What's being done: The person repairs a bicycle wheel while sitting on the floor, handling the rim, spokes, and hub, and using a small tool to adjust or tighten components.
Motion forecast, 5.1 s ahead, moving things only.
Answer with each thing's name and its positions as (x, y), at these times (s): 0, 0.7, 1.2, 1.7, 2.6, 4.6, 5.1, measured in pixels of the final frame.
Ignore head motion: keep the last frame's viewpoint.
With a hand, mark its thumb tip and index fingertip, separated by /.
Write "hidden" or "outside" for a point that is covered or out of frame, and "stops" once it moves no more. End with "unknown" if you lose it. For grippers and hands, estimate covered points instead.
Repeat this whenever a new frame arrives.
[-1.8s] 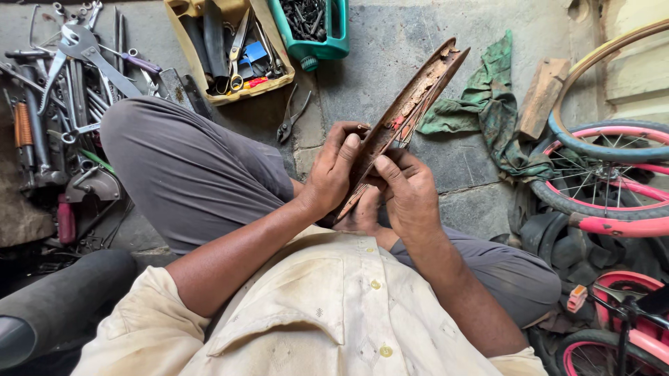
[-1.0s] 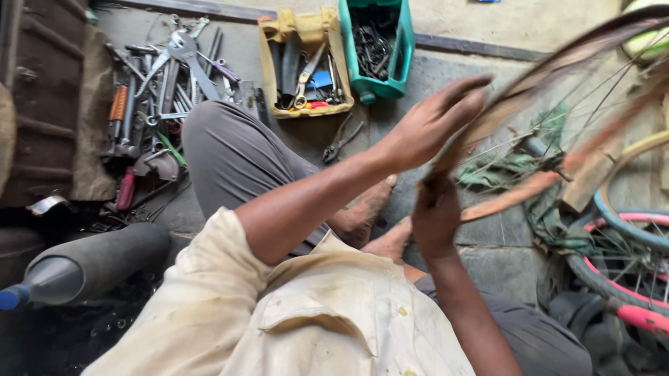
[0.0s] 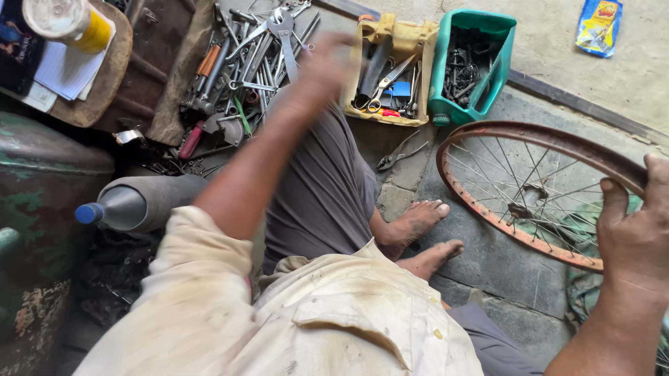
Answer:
rusty spoked bicycle wheel rim: (535, 196) (561, 195) (552, 166) (563, 183) (557, 186) hidden (569, 147)
small steel hammer: (211, 81) (205, 91) (315, 146) (493, 236) stops
left hand: (357, 68)/(355, 47) (194, 130)/(205, 114) unknown
right hand: (611, 198)/(648, 181) (622, 211)/(654, 204) (584, 154)/(635, 138) (595, 186)/(637, 174) (620, 184)/(658, 171) unknown

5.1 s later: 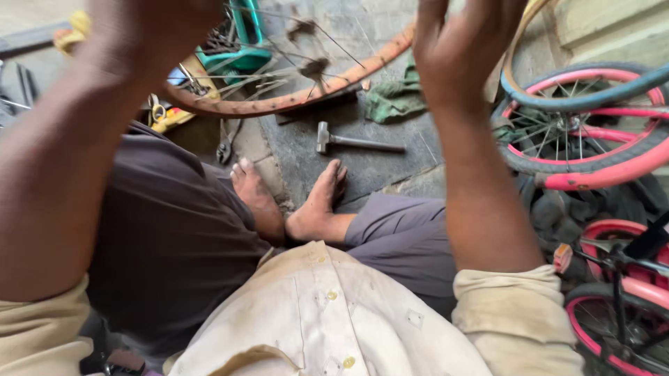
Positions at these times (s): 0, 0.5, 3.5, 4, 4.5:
rusty spoked bicycle wheel rim: (303, 42) hidden hidden (311, 25) (312, 26)
small steel hammer: (353, 141) (353, 141) (327, 95) (321, 96) (326, 91)
steel rail anvil block: (319, 106) (323, 111) (298, 97) stops
right hand: (428, 11)/(442, 0) (339, 107)/(333, 98) (329, 111)/(334, 98) (324, 112)/(333, 89) (327, 107)/(336, 93)

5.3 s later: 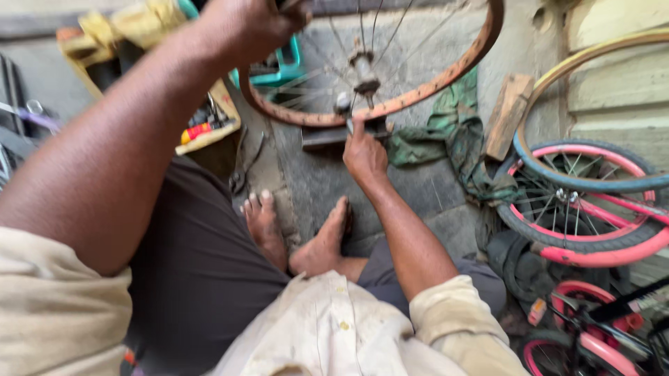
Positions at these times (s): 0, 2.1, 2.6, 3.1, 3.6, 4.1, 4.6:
rusty spoked bicycle wheel rim: (364, 65) hidden hidden (379, 67) (374, 52) (373, 61) (372, 68)
small steel hammer: (349, 121) (362, 112) (357, 116) (359, 120) (360, 108) (356, 123) (354, 122)
right hand: (348, 139)/(358, 120) (359, 131)/(373, 119) (358, 136)/(368, 125) (360, 133)/(371, 120) (361, 131)/(371, 122) (358, 140)/(367, 127) (355, 135)/(365, 126)

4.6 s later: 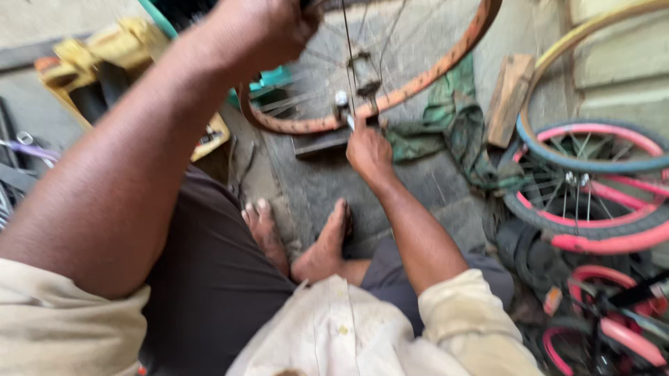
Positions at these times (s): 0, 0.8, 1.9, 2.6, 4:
rusty spoked bicycle wheel rim: (362, 65) (371, 58) (360, 40) (340, 54) (349, 33)
small steel hammer: (349, 119) (352, 108) (373, 124) (337, 114) (398, 179)
steel rail anvil block: (332, 142) (332, 142) (332, 142) (332, 142) (334, 126)
left hand: (310, 10)/(306, 12) (305, 20)/(308, 15) (264, 25)/(267, 15) (254, 30)/(250, 29) outside
right hand: (352, 131)/(361, 122) (360, 127)/(365, 115) (366, 137)/(374, 140) (339, 131)/(349, 117) (329, 139)/(327, 122)

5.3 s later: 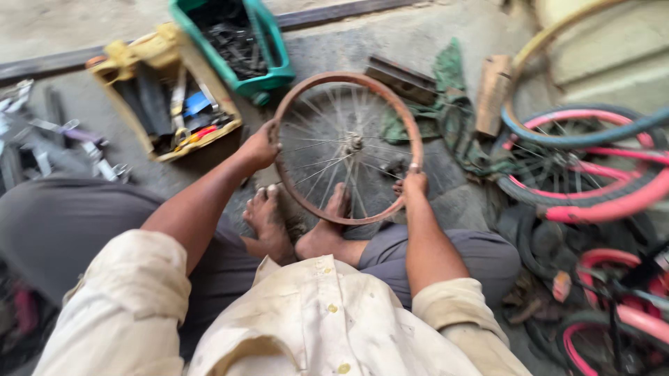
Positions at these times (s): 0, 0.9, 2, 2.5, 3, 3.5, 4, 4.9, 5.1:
rusty spoked bicycle wheel rim: (350, 147) (360, 139) (360, 139) (362, 136) (358, 134) (355, 130) (355, 131) (356, 135) (363, 138)
round silver spoke wrench: hidden hidden (355, 174) (476, 170) (435, 201) (423, 193) (418, 187) (416, 192) (425, 193)
left hand: (281, 146)/(270, 120) (145, 54)/(156, 59) (284, 107)/(280, 92) (415, 178)/(415, 179) (404, 183)/(408, 181) (411, 179)/(414, 178) (413, 178)/(417, 174) (408, 183)/(414, 179) (401, 175)/(402, 173)
right hand: (413, 162)/(406, 172) (252, 213)/(251, 204) (354, 175)/(352, 164) (477, 163)/(479, 157) (439, 199)/(436, 193) (426, 191)/(424, 182) (421, 187)/(421, 181) (416, 189)/(416, 182) (417, 189)/(421, 184)

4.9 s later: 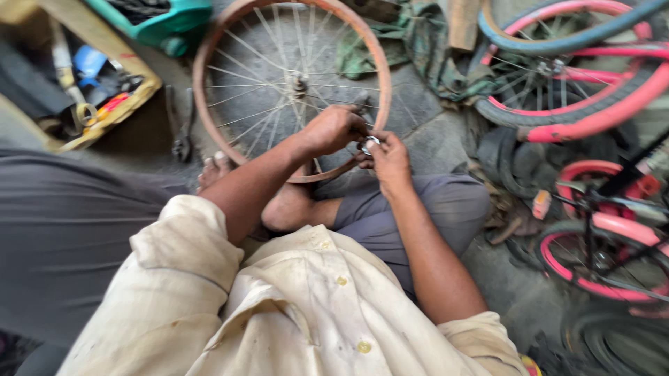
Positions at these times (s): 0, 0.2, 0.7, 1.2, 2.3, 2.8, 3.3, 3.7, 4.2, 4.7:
left hand: (360, 139)/(365, 133) (349, 132)/(351, 129) (198, 239)/(185, 237) (222, 247)/(225, 244) (352, 152)/(371, 146) (360, 137)/(365, 134) (357, 147)/(362, 145) stops
right hand: (370, 142)/(369, 134) (371, 142)/(375, 135) (366, 136)/(369, 130) (370, 132)/(373, 128) (366, 149)/(362, 137) (375, 146)/(371, 140) (361, 151)/(373, 139) (368, 149)/(366, 144) (383, 146)/(374, 138) (381, 140)/(358, 147)

